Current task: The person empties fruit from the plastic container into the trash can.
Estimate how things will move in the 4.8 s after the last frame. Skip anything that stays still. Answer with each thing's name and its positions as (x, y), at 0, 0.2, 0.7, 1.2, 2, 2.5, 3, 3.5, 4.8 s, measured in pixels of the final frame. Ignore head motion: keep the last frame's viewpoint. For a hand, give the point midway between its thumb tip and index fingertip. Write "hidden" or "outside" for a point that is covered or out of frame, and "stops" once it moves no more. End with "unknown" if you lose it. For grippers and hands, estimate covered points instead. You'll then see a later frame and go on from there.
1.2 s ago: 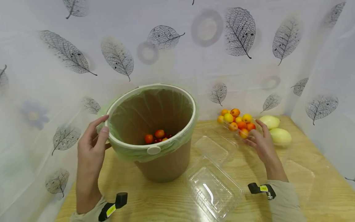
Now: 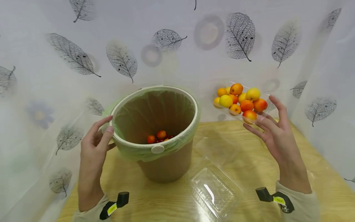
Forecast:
clear plastic fruit tray: (240, 105) (236, 95) (211, 82) (199, 84) (190, 83) (185, 84) (185, 83) (194, 83) (235, 134)
bunch of small orange and yellow fruits: (240, 102) (236, 91) (211, 79) (197, 81) (190, 83) (182, 93) (157, 131) stops
right hand: (264, 107) (260, 97) (230, 86) (209, 92) (194, 98) (190, 100) (188, 102) (202, 99) (247, 124)

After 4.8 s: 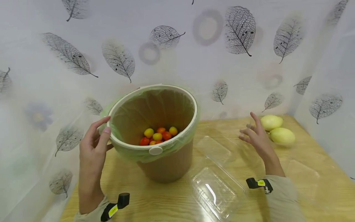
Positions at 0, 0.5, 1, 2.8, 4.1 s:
clear plastic fruit tray: (236, 131) (233, 129) (220, 130) stops
clear plastic melon tray: (278, 135) (278, 135) (278, 135) (266, 135) (254, 122)
pale yellow melon: (271, 122) (271, 122) (271, 122) (269, 124) (250, 112)
pale yellow melon: (282, 136) (282, 136) hidden (264, 136) (257, 125)
right hand: (248, 120) (248, 125) (272, 119) (283, 140) (275, 118)

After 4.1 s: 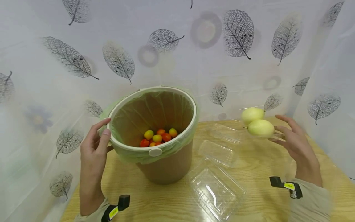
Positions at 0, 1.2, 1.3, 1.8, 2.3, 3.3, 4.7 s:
clear plastic melon tray: (258, 125) (237, 115) (236, 113) (221, 93) (205, 80) (195, 76) (191, 80)
pale yellow melon: (253, 115) (228, 101) (226, 99) (212, 78) (199, 67) (201, 59) (174, 93)
pale yellow melon: (261, 128) (241, 119) (239, 117) (222, 98) (204, 89) (194, 87) (158, 137)
right hand: (275, 120) (258, 108) (257, 106) (245, 85) (225, 78) (205, 90) (187, 105)

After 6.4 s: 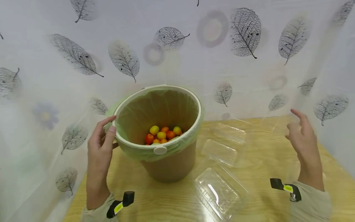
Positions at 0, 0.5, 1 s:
clear plastic melon tray: (279, 122) (277, 130) hidden
right hand: (292, 115) (291, 127) unknown

